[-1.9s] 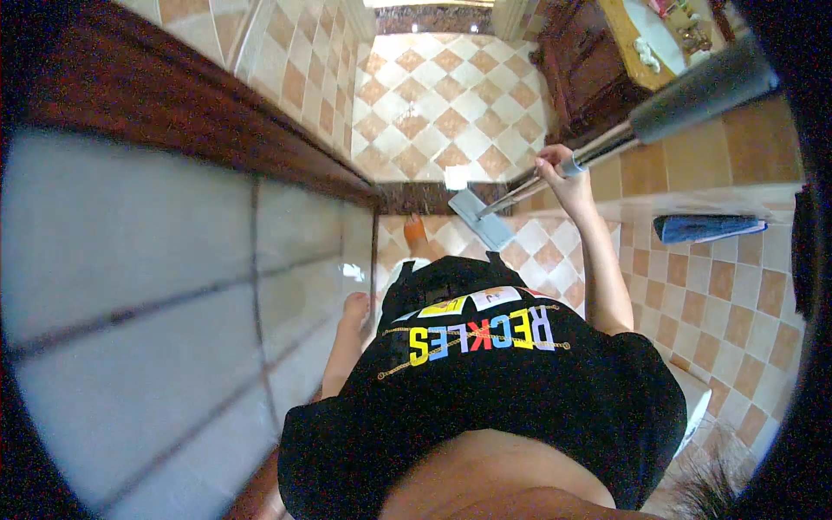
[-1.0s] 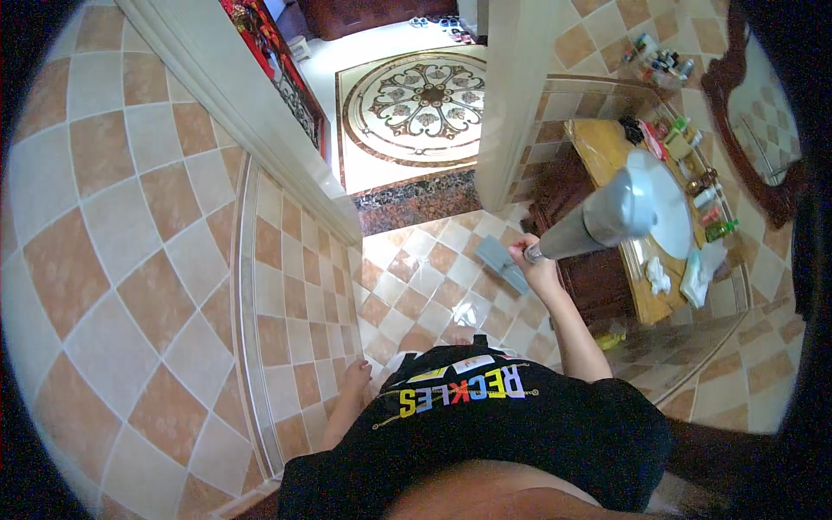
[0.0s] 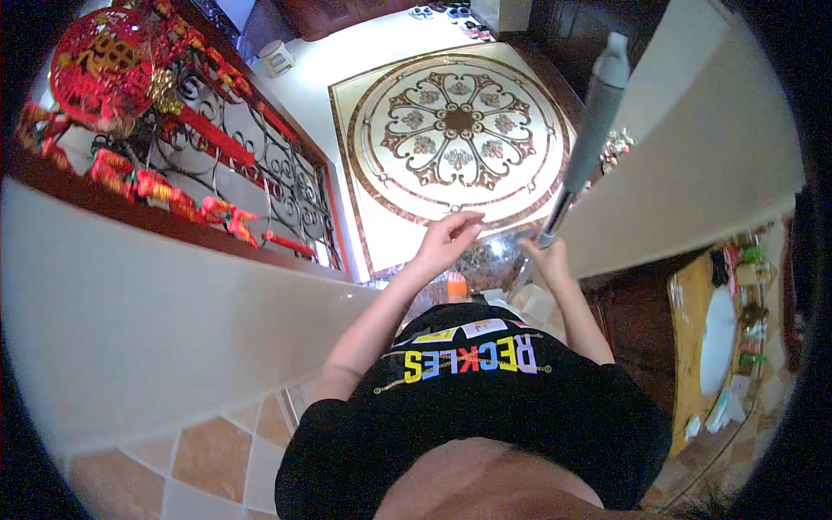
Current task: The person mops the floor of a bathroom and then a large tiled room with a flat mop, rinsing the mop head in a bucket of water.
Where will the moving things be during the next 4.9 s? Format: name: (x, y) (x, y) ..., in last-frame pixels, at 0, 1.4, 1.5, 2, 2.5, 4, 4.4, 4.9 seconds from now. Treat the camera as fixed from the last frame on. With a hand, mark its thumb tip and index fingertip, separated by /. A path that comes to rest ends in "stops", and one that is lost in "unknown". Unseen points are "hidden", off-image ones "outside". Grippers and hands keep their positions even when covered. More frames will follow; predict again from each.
flat mop with grey handle: (555, 221) (487, 52) (487, 53) (487, 32) (394, 8) (293, 19) (241, 43) (230, 37)
left hand: (475, 229)/(480, 217) (444, 32)/(456, 27) (445, 32)/(457, 27) (454, 11)/(461, 9) outside (273, 12)/(274, 11) (224, 25)/(224, 25) (226, 19)/(225, 18)
right hand: (523, 242)/(533, 241) (505, 78)/(501, 78) (503, 78)/(500, 78) (492, 54)/(491, 54) (393, 25)/(392, 27) (301, 31)/(300, 35) (241, 64)/(243, 65) (232, 56)/(233, 55)

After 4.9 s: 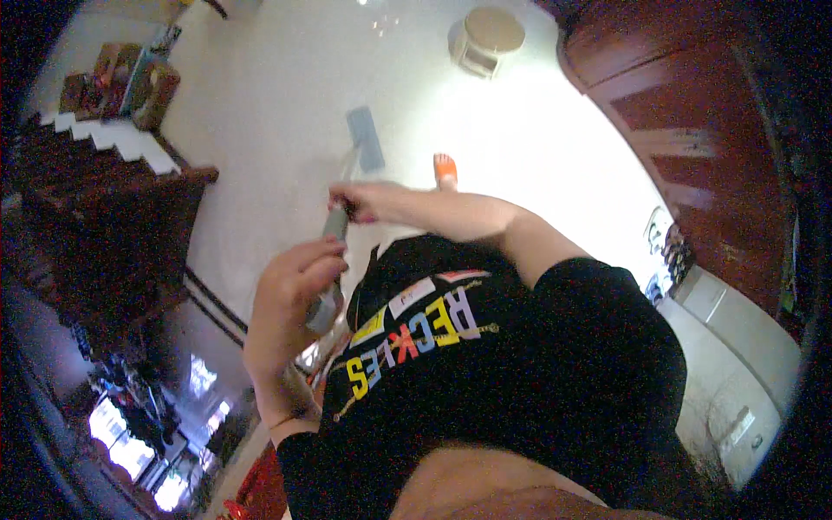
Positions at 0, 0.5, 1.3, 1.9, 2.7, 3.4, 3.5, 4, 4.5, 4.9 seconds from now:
flat mop with grey handle: (342, 201) (413, 42) (550, 78) (500, 68) (290, 74) outside outside outside outside (227, 47)
round beige plastic stool: (486, 40) (486, 40) (578, 36) (600, 151) (600, 151) (600, 151) (600, 151) (600, 151) hidden hidden
left hand: (332, 292)/(336, 268) (454, 100)/(456, 76) (569, 156)/(578, 134) (459, 61)/(455, 56) (278, 76)/(270, 69) outside outside outside outside (180, 48)/(182, 48)
right hand: (329, 199)/(334, 201) (400, 49)/(399, 57) (539, 77)/(542, 87) (486, 80)/(484, 82) (288, 99)/(294, 101) outside/(453, 0) outside outside outside (234, 90)/(241, 89)

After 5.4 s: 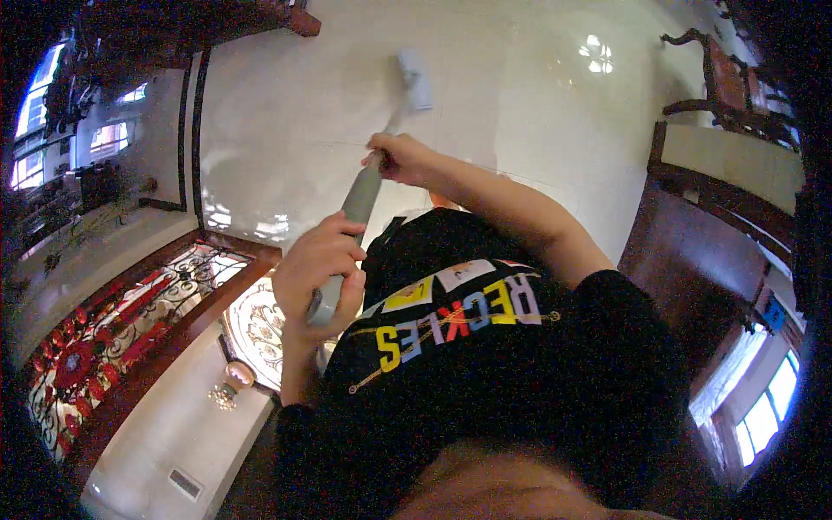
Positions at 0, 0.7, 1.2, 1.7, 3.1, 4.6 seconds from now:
flat mop with grey handle: (378, 156) (586, 48) outside outside outside (353, 28)
left hand: (364, 261)/(362, 264) (566, 14)/(568, 12) outside outside outside outside
right hand: (375, 141)/(375, 147) (579, 59)/(579, 65) outside/(412, 1) outside outside (365, 78)/(378, 74)

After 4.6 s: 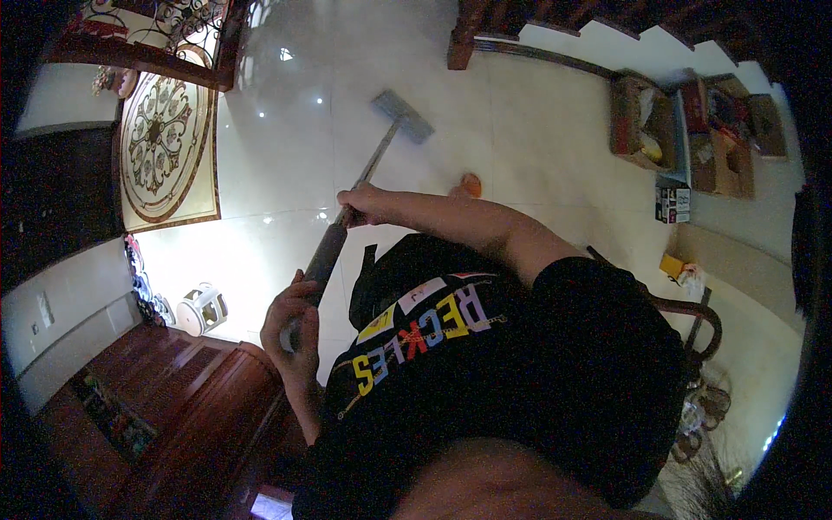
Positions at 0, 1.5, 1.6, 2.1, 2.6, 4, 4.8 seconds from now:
flat mop with grey handle: (351, 204) (369, 46) (371, 42) (372, 48) (280, 91) outside outside
left hand: (311, 305)/(310, 302) (383, 49)/(372, 44) (370, 42)/(358, 42) (343, 67)/(337, 68) (264, 112)/(259, 106) outside outside
right hand: (332, 199)/(343, 207) (348, 69)/(352, 74) (355, 64)/(357, 69) (370, 55)/(373, 58) (282, 105)/(286, 110) outside (301, 4)/outside

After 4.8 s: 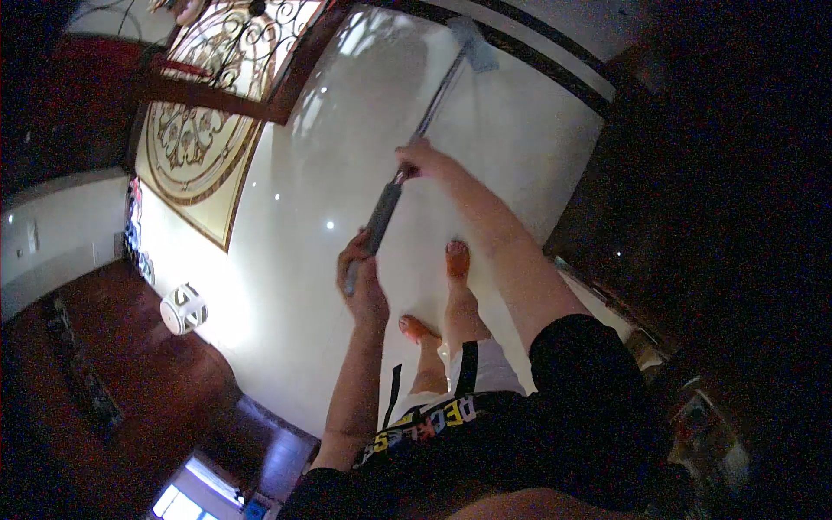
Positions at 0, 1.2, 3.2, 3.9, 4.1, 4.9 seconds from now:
flat mop with grey handle: (407, 162) (441, 339) outside outside outside outside
left hand: (373, 261)/(365, 256) (392, 423)/(390, 418) outside outside outside outside
right hand: (394, 170)/(401, 165) (447, 289)/(448, 295) (329, 7)/(329, 12) outside outside (261, 8)/(265, 7)

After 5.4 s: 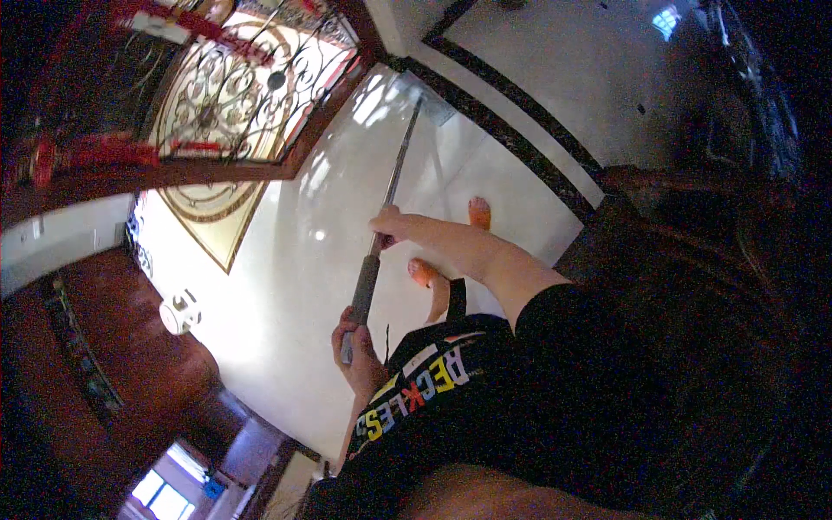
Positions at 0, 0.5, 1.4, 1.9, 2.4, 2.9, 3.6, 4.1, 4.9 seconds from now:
flat mop with grey handle: (383, 227) (317, 387) (442, 367) (378, 312) (343, 288) (326, 368) (331, 401) (335, 404) (293, 430)
left hand: (361, 330)/(353, 327) (330, 453)/(325, 452) (414, 433)/(412, 429) (377, 396)/(369, 392) (337, 369)/(332, 366) (340, 438)/(337, 436) (327, 467)/(321, 464) (318, 462)/(315, 461) (308, 479)/(302, 478)
right hand: (365, 228)/(372, 229) (314, 360)/(318, 360) (442, 321)/(447, 325) (379, 278)/(385, 279) (346, 259)/(352, 260) (331, 358)/(336, 357) (337, 370)/(340, 372) (347, 377)/(350, 376) (298, 402)/(300, 399)

